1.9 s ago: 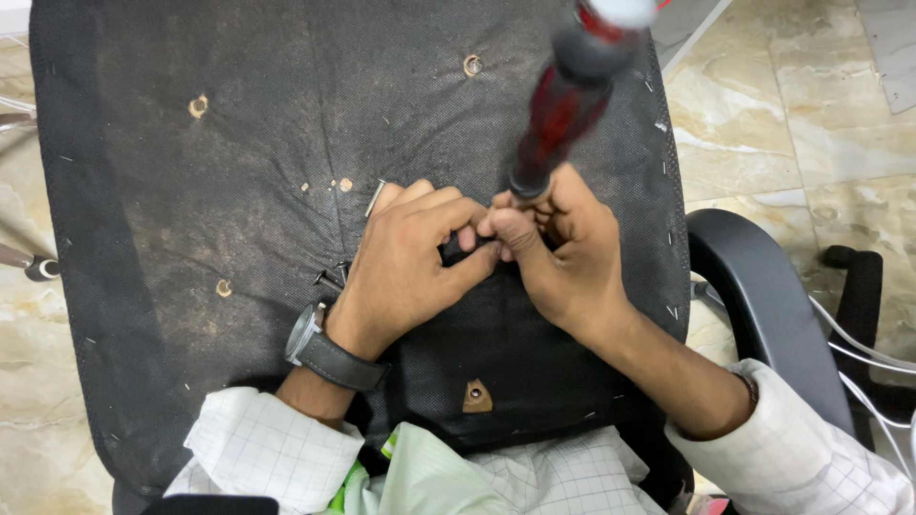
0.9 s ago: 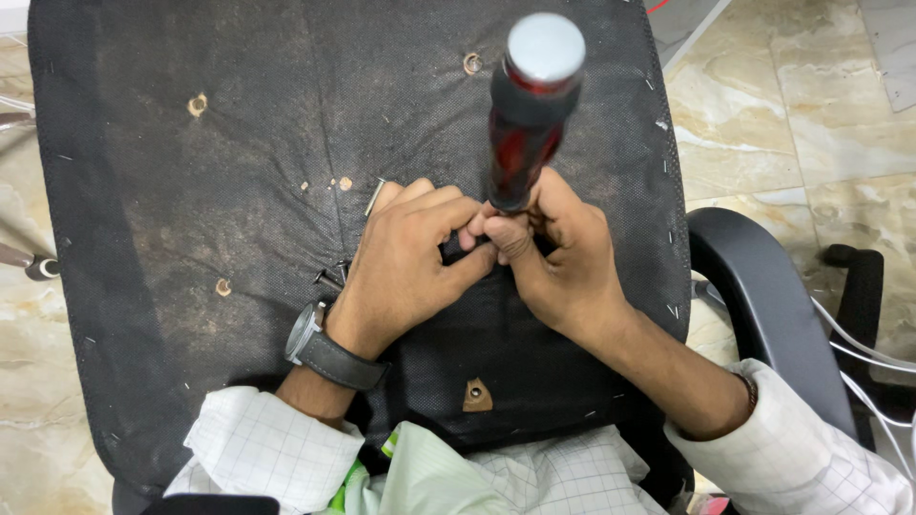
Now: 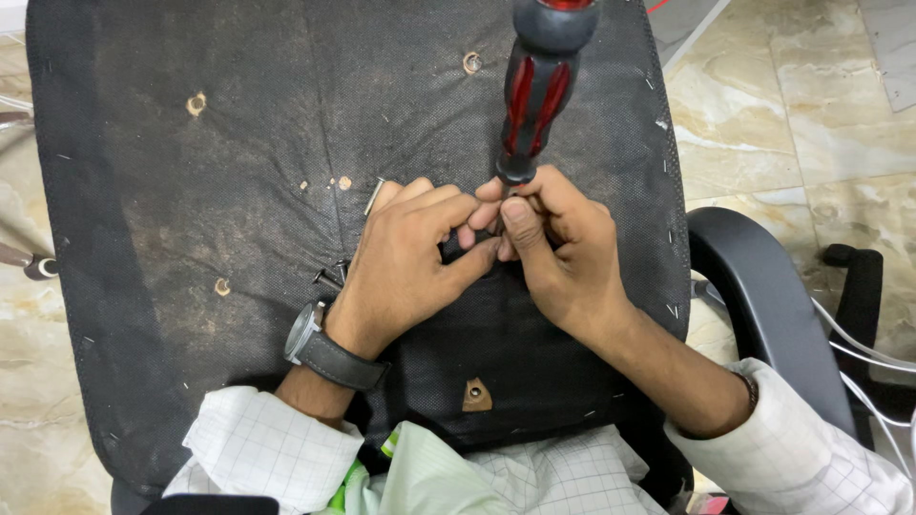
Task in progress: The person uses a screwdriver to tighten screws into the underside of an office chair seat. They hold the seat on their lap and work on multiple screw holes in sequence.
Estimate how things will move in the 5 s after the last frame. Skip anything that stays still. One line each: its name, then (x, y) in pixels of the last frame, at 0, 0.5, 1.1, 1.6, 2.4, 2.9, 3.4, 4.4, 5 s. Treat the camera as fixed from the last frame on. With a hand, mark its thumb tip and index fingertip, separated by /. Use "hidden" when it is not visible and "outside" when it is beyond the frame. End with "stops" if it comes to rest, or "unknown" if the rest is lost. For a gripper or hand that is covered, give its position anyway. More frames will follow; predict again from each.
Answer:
red and black screwdriver: (528, 117) (526, 115) (512, 120) (508, 127) (543, 122) (547, 146) (521, 158) (467, 217) (511, 137)
left hand: (501, 249)/(476, 239) (496, 250)/(474, 238) (497, 250)/(474, 240) (496, 250)/(478, 228) (499, 251)/(485, 232) (498, 250)/(486, 233) (494, 250)/(488, 229) (499, 253)/(474, 237) (498, 253)/(493, 218)
right hand: (503, 204)/(492, 196) (501, 206)/(491, 194) (501, 207)/(490, 201) (495, 213)/(488, 202) (500, 202)/(503, 195) (496, 212)/(508, 203) (488, 220)/(500, 214) (477, 240)/(501, 235) (491, 213)/(487, 201)

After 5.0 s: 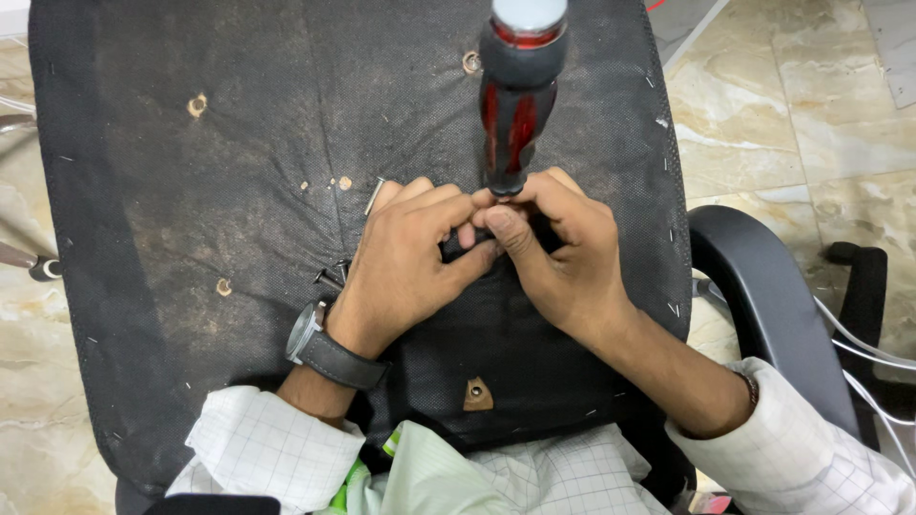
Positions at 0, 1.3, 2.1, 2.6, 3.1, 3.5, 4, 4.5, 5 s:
red and black screwdriver: (511, 134) (629, 158) (657, 149) (627, 154) (567, 166) (519, 116) (452, 103) (500, 23) (514, 27)
long silver screw: (373, 194) (373, 194) (440, 125) (409, 237) (439, 272) (436, 256) (437, 233) (424, 165) (431, 114)
black office chair seat: (359, 192) (359, 192) (359, 192) (359, 192) (359, 192) (359, 192) (351, 198) (350, 142) (338, 112)
left hand: (497, 250)/(493, 215) (375, 248)/(348, 200) (432, 125)/(435, 90) (408, 244)/(407, 234) (434, 280)/(430, 264) (437, 273)/(430, 250) (437, 250)/(433, 235) (414, 176)/(412, 161) (426, 131)/(421, 116)
right hand: (491, 211)/(487, 199) (526, 181)/(529, 173) (545, 176)/(547, 168) (531, 193)/(531, 185) (499, 228)/(494, 225) (495, 192)/(489, 193) (492, 154)/(494, 172) (514, 53)/(518, 77) outside

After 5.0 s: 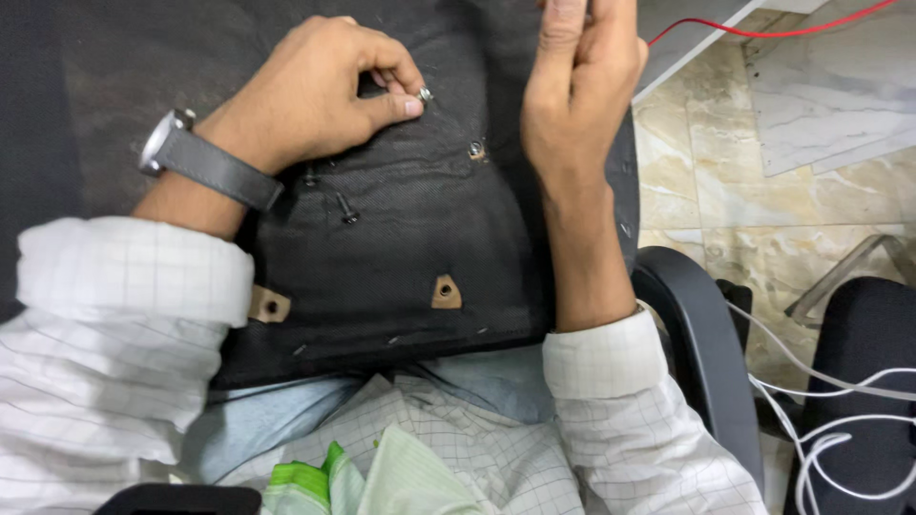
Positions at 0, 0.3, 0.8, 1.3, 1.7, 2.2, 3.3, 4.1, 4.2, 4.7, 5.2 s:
red and black screwdriver: (550, 25) (556, 30) (518, 101) (510, 109) (539, 141) (553, 176) (489, 137) (486, 109) stops
long silver screw: (424, 96) (451, 127) (441, 271) (438, 276) (433, 278) (434, 284) (434, 278) (434, 270) (434, 270) hidden hidden
black office chair seat: (343, 57) (348, 75) (332, 80) stops
left hand: (422, 108)/(418, 93) (448, 144)/(443, 126) (446, 289)/(437, 270) (438, 295)/(425, 278) (435, 297)/(422, 271) (432, 299)/(422, 277) (440, 294)/(420, 281) (449, 288)/(450, 267) (451, 288)/(451, 269) stops
right hand: outside/(555, 0) (550, 78)/(522, 103) (528, 170)/(498, 190) (490, 190)/(482, 188) (482, 223)/(488, 180) (461, 244)/(478, 233) (491, 222)/(488, 226) (487, 192)/(480, 196) (483, 191)/(478, 196) (487, 193)/(481, 194) (490, 186)/(483, 194)

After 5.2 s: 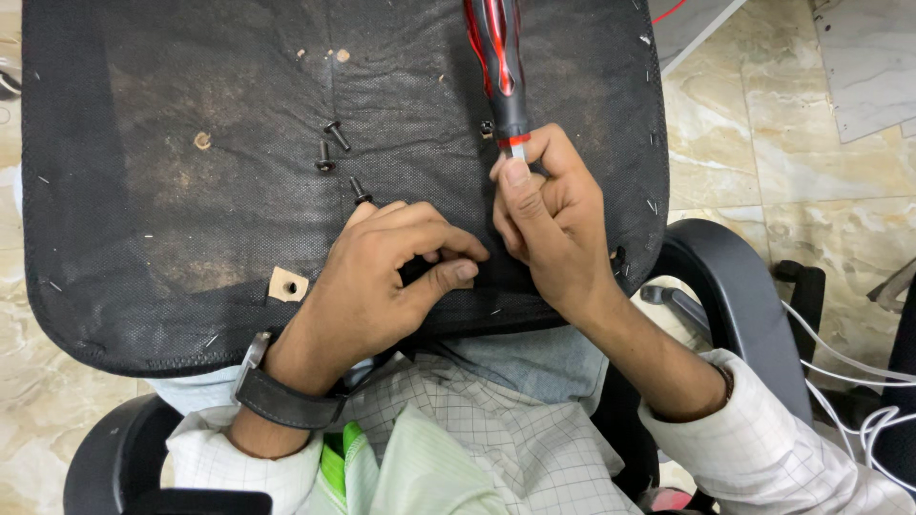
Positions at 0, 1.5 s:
red and black screwdriver: (505, 86) (578, 107)

